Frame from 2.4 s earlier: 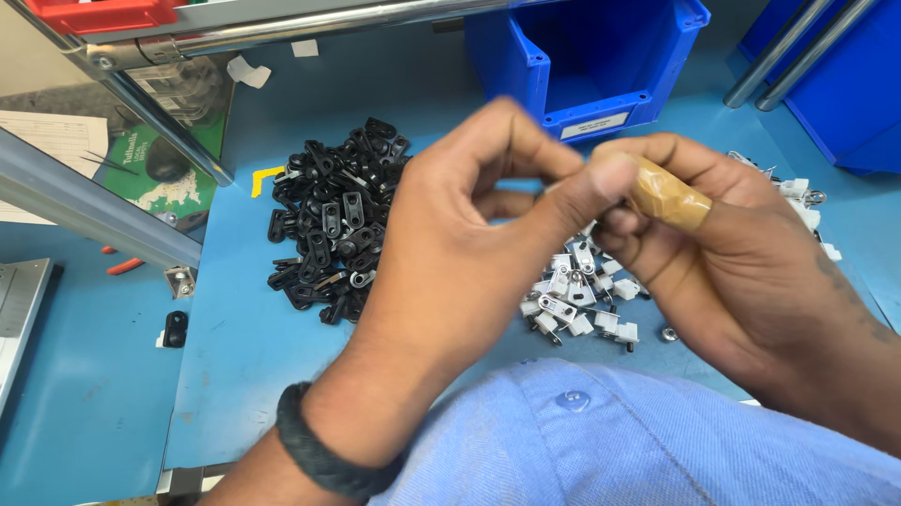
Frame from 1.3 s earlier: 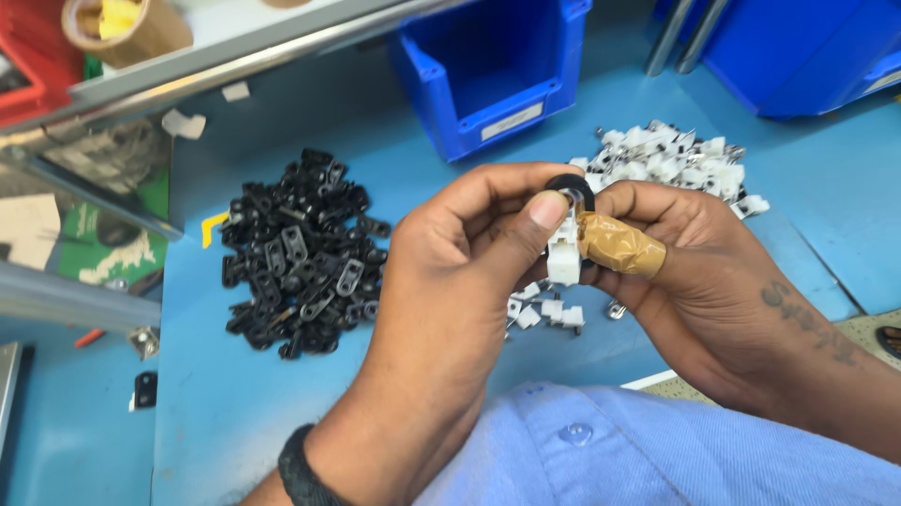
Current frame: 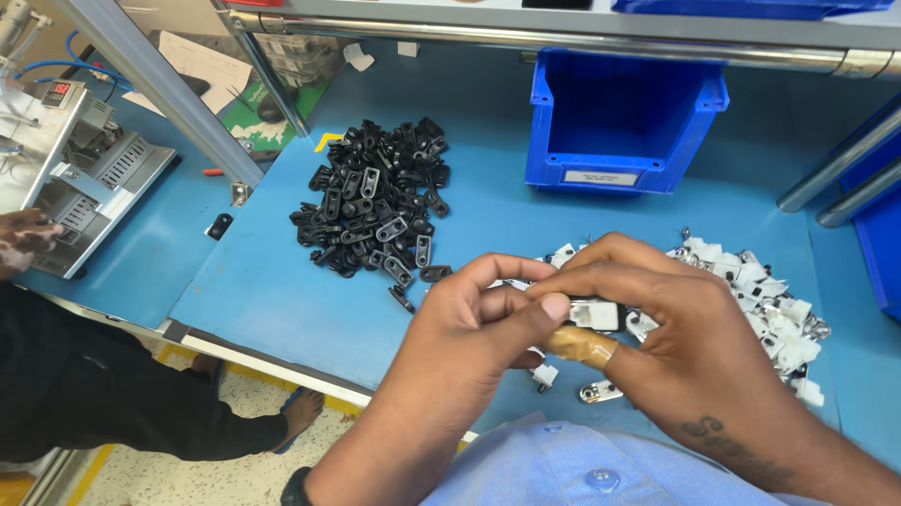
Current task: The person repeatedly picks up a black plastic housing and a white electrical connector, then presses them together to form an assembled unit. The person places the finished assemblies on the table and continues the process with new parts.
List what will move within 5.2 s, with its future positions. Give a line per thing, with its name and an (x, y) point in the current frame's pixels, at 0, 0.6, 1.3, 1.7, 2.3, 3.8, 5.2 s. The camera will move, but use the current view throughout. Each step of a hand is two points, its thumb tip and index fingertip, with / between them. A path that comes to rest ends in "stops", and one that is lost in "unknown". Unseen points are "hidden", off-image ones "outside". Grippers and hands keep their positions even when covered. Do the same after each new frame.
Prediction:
black plastic housing: (588, 313) (485, 286) (189, 199) stops
white electrical connector: (593, 315) (468, 276) (167, 193) stops
black plastic housing: (401, 298) (401, 298) (401, 298) (399, 292) (469, 262) (586, 254) (538, 203)
white electrical connector: hidden hidden hidden (434, 280) (475, 258) (544, 208) (468, 163)
left hand: (558, 305)/(555, 288) (415, 273)/(428, 272) (237, 218)/(226, 209) (356, 291)/(367, 276) (443, 274)/(442, 256) (470, 241)/(558, 166) (443, 189)/(503, 132)
right hand: (557, 347)/(538, 295) (437, 294)/(439, 238) (319, 296)/(344, 284) (414, 275)/(438, 261) (464, 271)/(470, 263) (565, 235)/(590, 201) (501, 171)/(484, 189)

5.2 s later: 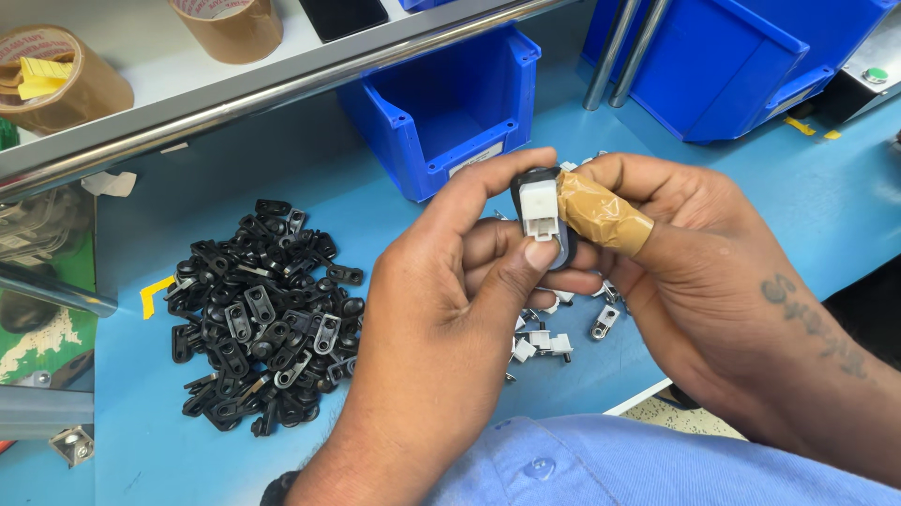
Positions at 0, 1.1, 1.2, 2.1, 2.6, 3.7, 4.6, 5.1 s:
black plastic housing: (541, 211) (491, 211) (494, 216) (524, 284) (510, 354) (359, 390) (496, 290) (582, 255)
white electrical connector: (539, 207) (516, 210) (517, 209) (507, 248) (474, 306) (402, 396) (504, 321) (572, 301)
left hand: (552, 242)/(553, 159) (528, 245)/(480, 203) (545, 241)/(486, 212) (553, 258)/(514, 244) (515, 302)/(478, 322) (366, 359)/(397, 351) (477, 280)/(494, 270) (558, 252)/(566, 243)
right hand: (590, 191)/(564, 220) (572, 240)/(535, 221) (581, 232)/(536, 214) (584, 264)/(518, 258) (526, 289)/(490, 309) (427, 350)/(421, 342) (514, 276)/(502, 271) (579, 248)/(561, 246)

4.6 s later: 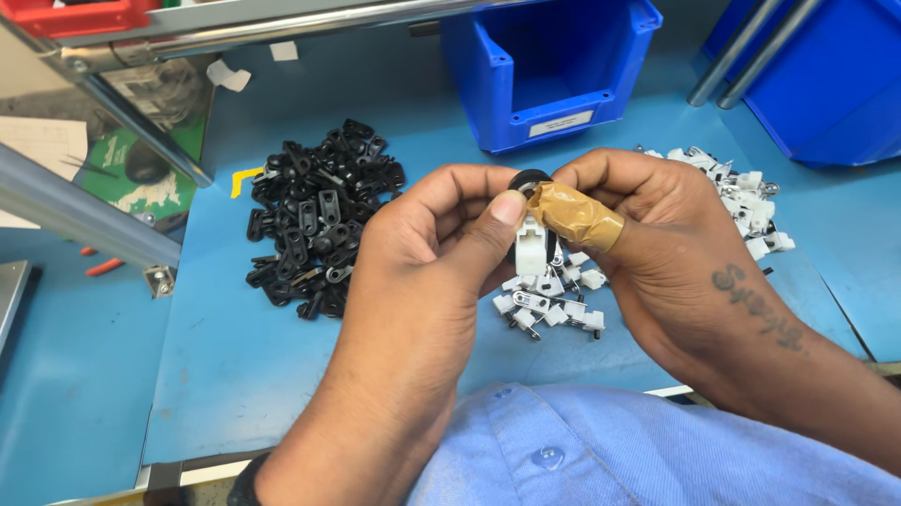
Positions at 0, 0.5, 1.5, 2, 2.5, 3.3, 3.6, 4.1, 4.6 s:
black plastic housing: (532, 194) (681, 167) (380, 316) (119, 343) (141, 285) (300, 274) (380, 278) (457, 301) (111, 371)
white electrical connector: (531, 249) (669, 231) (401, 314) (166, 330) (193, 310) (322, 274) (398, 278) (457, 303) (123, 363)
left hand: (517, 197)/(535, 196) (602, 189)/(612, 188) (415, 237)/(444, 202) (309, 258)/(319, 237) (309, 258)/(312, 231) (395, 250)/(401, 237) (440, 261)/(437, 241) (449, 311)/(458, 297) (125, 380)/(108, 385)
right hand: (553, 211)/(542, 207) (624, 197)/(607, 195) (484, 257)/(462, 231) (354, 299)/(351, 246) (408, 255)/(405, 252) (425, 314)/(412, 236) (455, 296)/(445, 243) (461, 341)/(446, 297) (528, 310)/(528, 278)

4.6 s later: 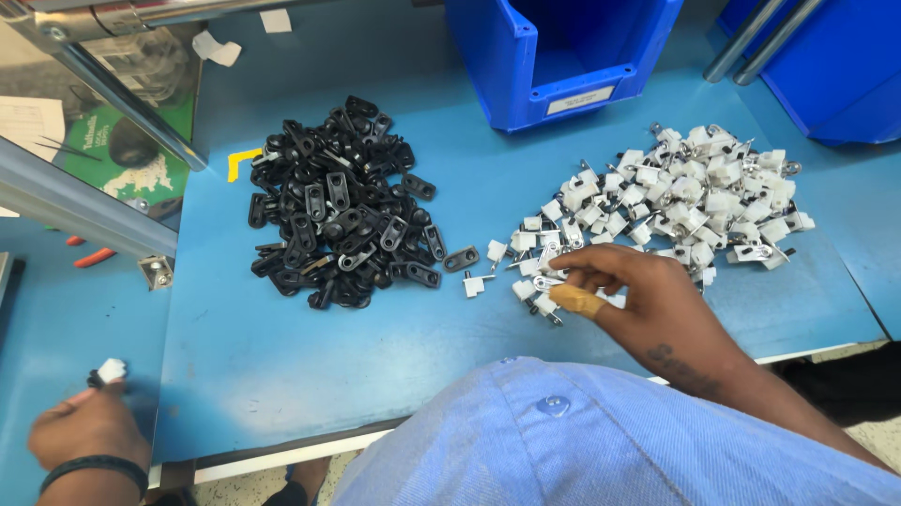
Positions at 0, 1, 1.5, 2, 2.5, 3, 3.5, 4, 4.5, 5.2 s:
black plastic housing: (462, 259) (443, 263) (477, 263) (493, 258) (527, 220) (636, 132) (818, 155) hidden (730, 416) (361, 277)
white electrical connector: (476, 285) (472, 298) (524, 241) (526, 237) (568, 191) (626, 95) (576, 148) (508, 209) (478, 217) (420, 171)
left hand: (115, 386)/(96, 392) (452, 257)/(459, 235) (498, 249)/(486, 235) (505, 239)/(506, 220) (539, 236)/(544, 183) (634, 165)/(593, 60) (656, 206)/(635, 104) (677, 280)/(622, 163) (569, 319)/(531, 223) (413, 241)/(409, 194)
right hand: (558, 302)/(554, 267) (470, 321)/(461, 300) (523, 269)/(511, 247) (527, 268)/(528, 225) (572, 205)/(552, 203) (669, 116)/(657, 95) (688, 165)/(693, 137) (642, 187)/(610, 212) (598, 277)/(566, 259) (444, 211)/(423, 202)

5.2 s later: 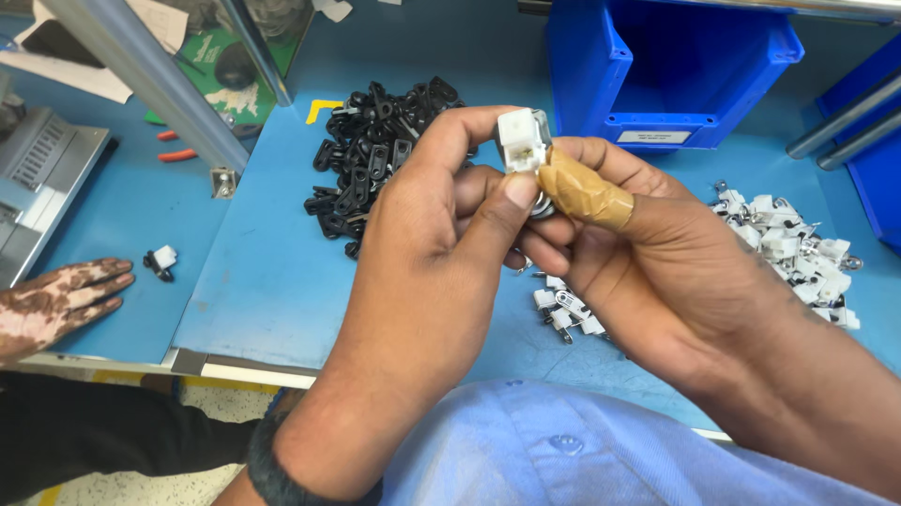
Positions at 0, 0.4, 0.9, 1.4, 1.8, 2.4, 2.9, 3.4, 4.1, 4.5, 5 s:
black plastic housing: (529, 157) (625, 42) hidden outside outside hidden hidden hidden hidden hidden (211, 215)
white electrical connector: (522, 141) (643, 18) outside hidden hidden hidden hidden hidden outside (31, 138) (233, 201)
left hand: (531, 178)/(537, 137) (602, 111)/(604, 61) (744, 146)/(731, 0) (861, 144)/(820, 123) outside outside outside (734, 218)/(733, 224) (191, 147)/(212, 125) (255, 115)/(280, 93) (232, 218)/(217, 214)
right hand: (565, 160)/(541, 152) (641, 124)/(606, 100) (757, 134)/(686, 113) (875, 187)/(800, 202) outside/(883, 195) outside outside (766, 218)/(740, 233) (250, 245)/(248, 153) (298, 188)/(269, 109) (544, 276)/(543, 273)

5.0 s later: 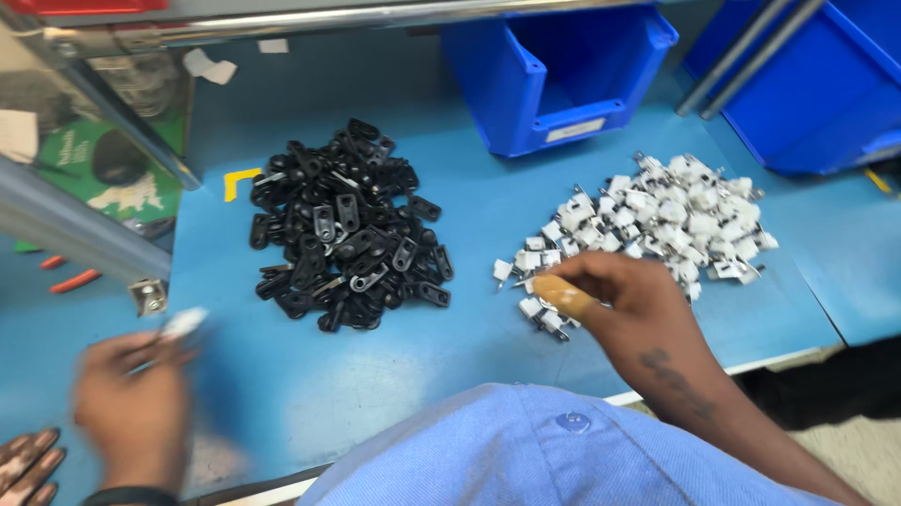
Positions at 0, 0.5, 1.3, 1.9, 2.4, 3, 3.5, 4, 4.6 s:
black plastic housing: (158, 351) (194, 360) (259, 375) stops
white electrical connector: (183, 326) (215, 342) (272, 370) stops
black plastic housing: (431, 294) (431, 294) (486, 273) (640, 229) (675, 250) (866, 129) (828, 122) (893, 94) (858, 99)
white electrical connector: hidden (600, 301) (650, 309) (697, 223) (733, 235) outside (893, 124) outside outside
left hand: (169, 336)/(148, 336) (201, 349)/(182, 341) (516, 279)/(506, 265) (687, 239)/(666, 215) (740, 245)/(725, 224) outside outside outside outside
right hand: (550, 298)/(544, 294) (622, 311)/(619, 307) (655, 322)/(640, 306) (708, 240)/(696, 204) (745, 252)/(723, 234) outside outside/(896, 122) outside outside

